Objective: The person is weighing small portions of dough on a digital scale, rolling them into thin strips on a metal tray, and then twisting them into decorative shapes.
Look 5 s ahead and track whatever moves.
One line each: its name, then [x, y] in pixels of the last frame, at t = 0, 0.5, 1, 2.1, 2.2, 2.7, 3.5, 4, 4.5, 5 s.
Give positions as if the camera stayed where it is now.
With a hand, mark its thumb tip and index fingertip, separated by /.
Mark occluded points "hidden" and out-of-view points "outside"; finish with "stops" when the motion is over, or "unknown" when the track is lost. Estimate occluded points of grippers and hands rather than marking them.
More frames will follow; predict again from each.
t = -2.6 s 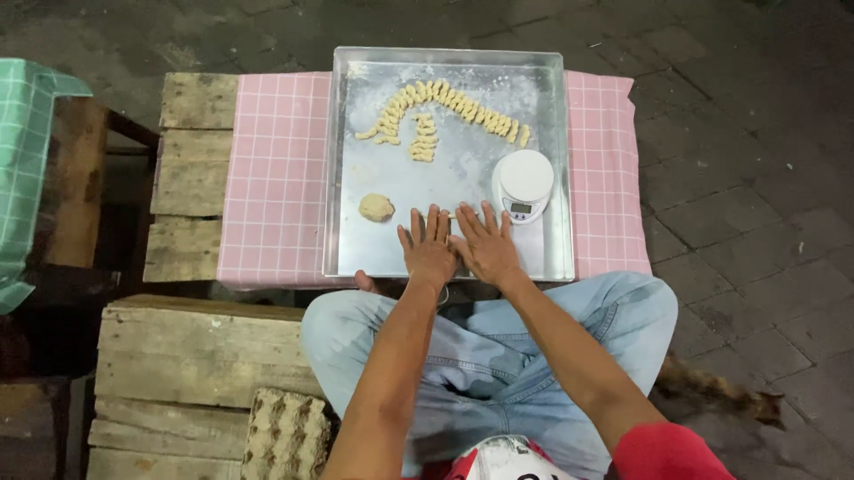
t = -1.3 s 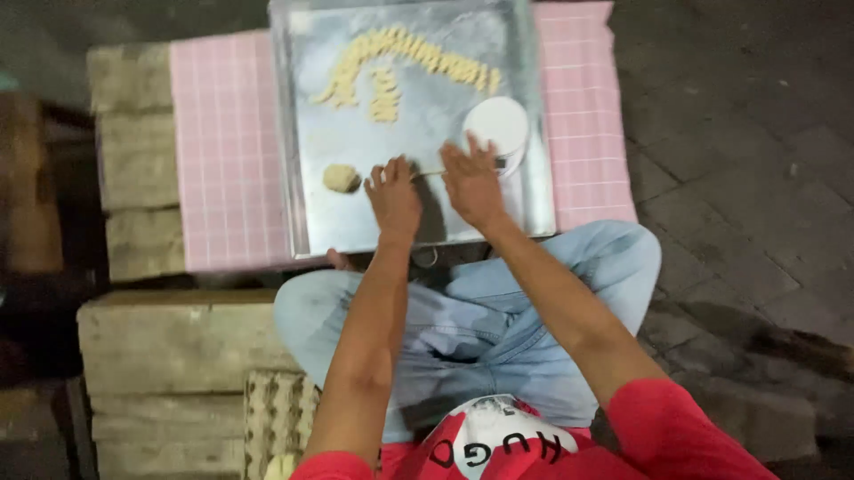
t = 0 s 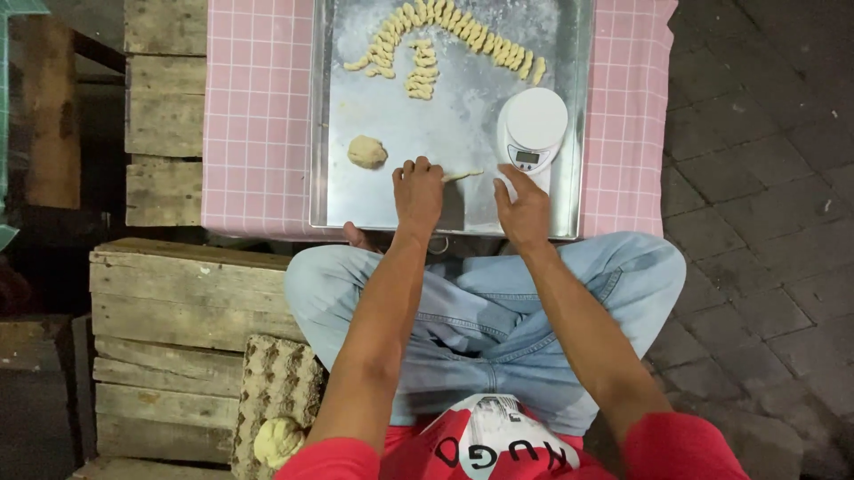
thin dough strip: [451, 177] [466, 156] [468, 155] [474, 135] [472, 134] [479, 132] [470, 133] stops
left hand: [438, 184]/[437, 178] [462, 166]/[465, 161] [463, 162]/[467, 159] [476, 134]/[470, 131] [477, 131]/[470, 130] [474, 130]/[475, 124] [474, 133]/[471, 128] [470, 134]/[468, 130] [472, 135]/[470, 127] [464, 134]/[465, 130]
right hand: [495, 182]/[498, 166] [474, 151]/[473, 155] [471, 148]/[474, 146] [484, 145]/[480, 141] [483, 145]/[482, 139] [489, 143]/[489, 139] [476, 140]/[476, 130] [473, 131]/[473, 115] [473, 138]/[474, 125] [475, 131]/[473, 112]

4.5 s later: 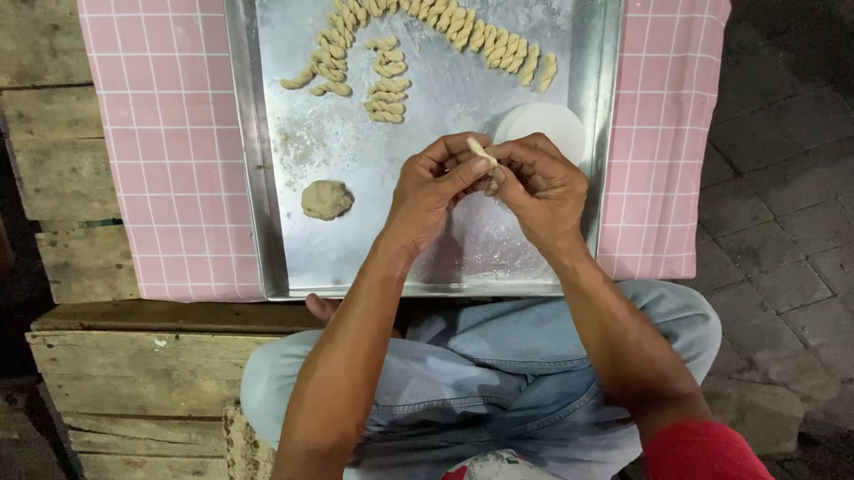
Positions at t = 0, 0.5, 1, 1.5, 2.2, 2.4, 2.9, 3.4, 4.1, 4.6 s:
thin dough strip: [486, 155] [486, 150] [488, 159] [495, 157] [494, 155] [487, 161] [451, 161] [467, 158] [432, 35] [414, 24]
ball of dough: [327, 200] [327, 200] [327, 200] [327, 200] [327, 200] [327, 200] [327, 200] [327, 200] [357, 196] [378, 192]
left hand: [488, 161]/[484, 138] [476, 150]/[476, 137] [479, 151]/[479, 143] [478, 162]/[480, 150] [474, 159]/[473, 145] [468, 162]/[466, 154] [426, 155]/[426, 152] [457, 157]/[451, 145] [404, 50]/[402, 12] [379, 196]/[373, 175]
right hand: [490, 165]/[491, 146] [493, 157]/[491, 135] [491, 162]/[485, 145] [500, 157]/[509, 133] [499, 160]/[512, 133] [492, 164]/[502, 138] [494, 141]/[489, 123] [532, 124]/[528, 113] [534, 134]/[535, 117] [443, 192]/[441, 164]

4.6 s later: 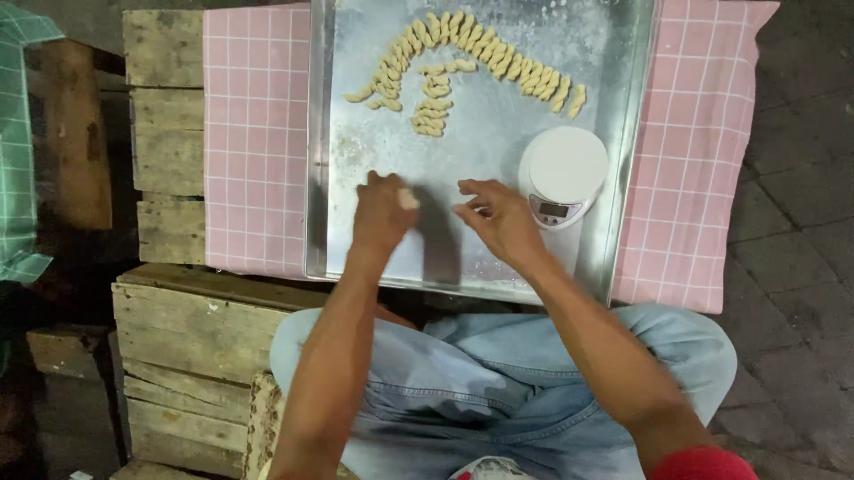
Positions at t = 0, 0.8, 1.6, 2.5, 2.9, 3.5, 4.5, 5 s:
ball of dough: [402, 200] [435, 180] [369, 182] stops
small dough piece: hidden [485, 198] [542, 168] [494, 178] [503, 175] [497, 180] [547, 153] [493, 177]
left hand: [405, 210]/[402, 192] [435, 185]/[439, 172] [458, 180]/[457, 161] [491, 174]/[494, 170] [491, 172]/[493, 172] [491, 180]/[482, 168] [461, 160]/[457, 144] [485, 175]/[486, 171]
right hand: [459, 208]/[460, 184] [486, 192]/[491, 184] [539, 173]/[544, 163] [492, 184]/[497, 170] [499, 187]/[507, 165] [490, 186]/[485, 165] [540, 161]/[550, 146] [494, 187]/[505, 170]

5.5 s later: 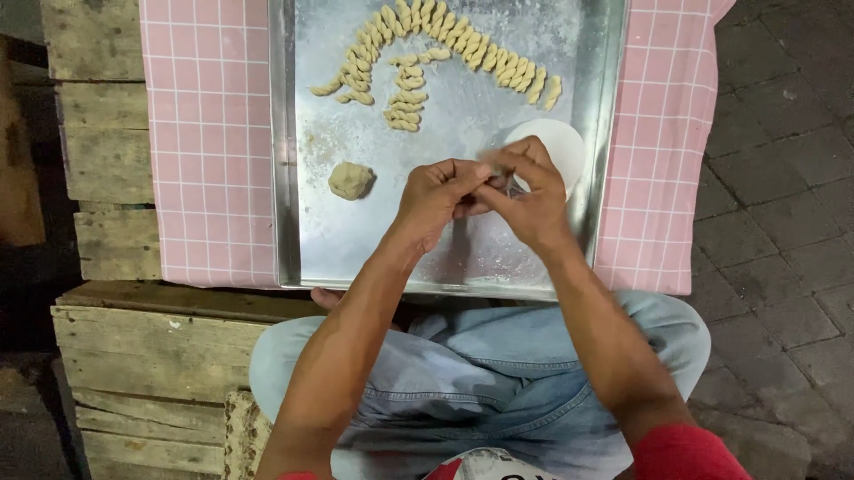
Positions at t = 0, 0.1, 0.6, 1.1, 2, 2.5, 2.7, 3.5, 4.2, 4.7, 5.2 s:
left hand: [489, 169]/[489, 175] [506, 180]/[507, 186] [489, 179]/[498, 159] [561, 215]/[518, 118] [236, 148]/[247, 94] [210, 147]/[236, 88] [206, 154]/[240, 91] [241, 138]/[270, 86] [247, 145]/[273, 92] [261, 131]/[295, 82] [266, 119]/[307, 80]
right hand: [469, 189]/[484, 150] [510, 176]/[505, 121] [530, 188]/[508, 165] [518, 206]/[482, 179] [443, 232]/[461, 192] [433, 128]/[458, 88] [428, 124]/[453, 83] [426, 122]/[457, 80] [416, 193]/[436, 149] [419, 129]/[444, 86] [439, 100]/[458, 57]

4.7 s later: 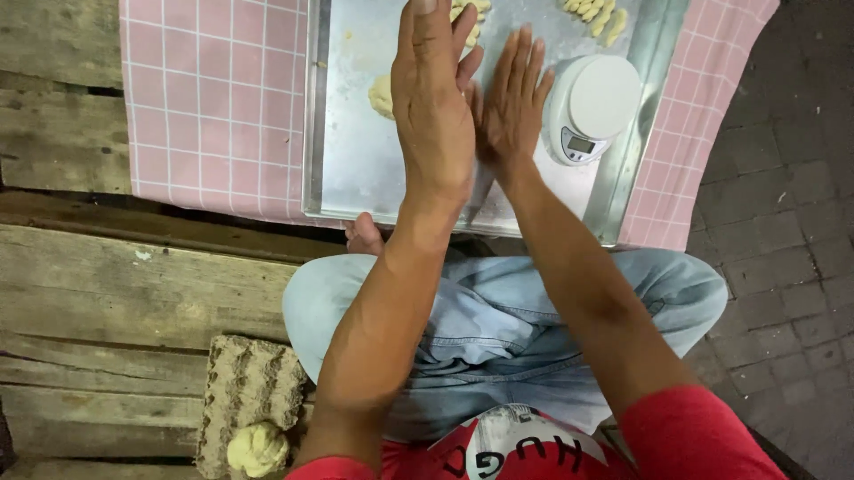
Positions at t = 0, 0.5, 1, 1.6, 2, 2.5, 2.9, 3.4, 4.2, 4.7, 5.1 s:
small dough piece: hidden hidden hidden hidden hidden hidden hidden [540, 159] [505, 177] [495, 169] [497, 143]
left hand: [424, 22]/outside [442, 5]/outside [418, 26]/outside [418, 19]/outside [480, 81]/[480, 39] [539, 139]/[522, 82] [577, 65]/[574, 4] [560, 195]/[542, 131] [490, 211]/[491, 161] [470, 180]/[483, 167] [469, 144]/[481, 112]
right hand: [471, 82]/[514, 36] [493, 53]/[526, 8] [480, 115]/[515, 71] [475, 149]/[500, 98] [519, 71]/[573, 25] [637, 146]/[685, 130] [639, 136]/[686, 121] [641, 140]/[686, 128] [501, 215]/[514, 165] [509, 173]/[510, 161] [507, 144]/[518, 116]

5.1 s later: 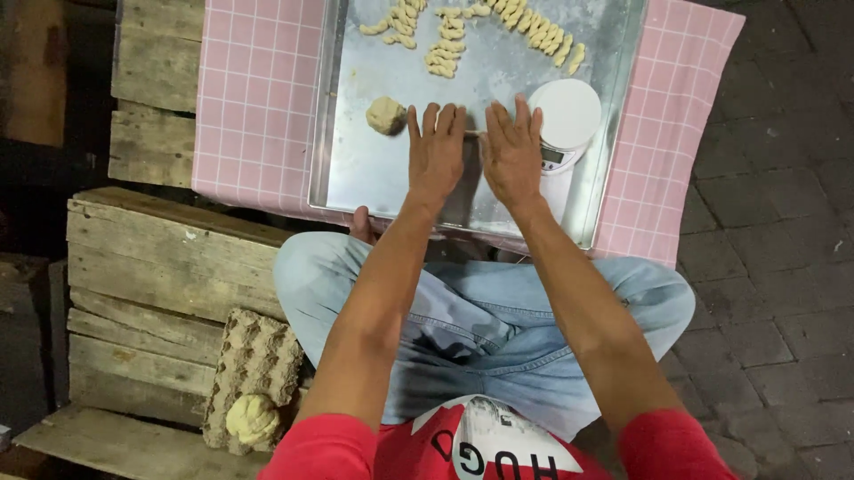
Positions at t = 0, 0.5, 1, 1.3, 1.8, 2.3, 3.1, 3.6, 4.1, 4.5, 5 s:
small dough piece: [474, 132] [466, 134] [469, 143] [464, 141] [462, 133] [462, 147] [502, 128] stops
left hand: [454, 137]/[461, 108] [460, 165]/[458, 127] [450, 159]/[449, 131] [450, 144]/[453, 139] [456, 162]/[455, 124] [438, 161]/[433, 128] [500, 137]/[501, 131] [502, 126]/[501, 116] [505, 118]/[505, 111] [504, 120]/[501, 111] [504, 129]/[500, 113]
right hand: [479, 130]/[485, 105] [461, 165]/[476, 126] [477, 167]/[484, 130] [470, 140]/[472, 134] [460, 161]/[470, 122] [495, 168]/[500, 137] [508, 129]/[511, 126] [505, 127]/[508, 122] [508, 131]/[509, 128] [505, 134]/[510, 131] [512, 129]/[513, 129]

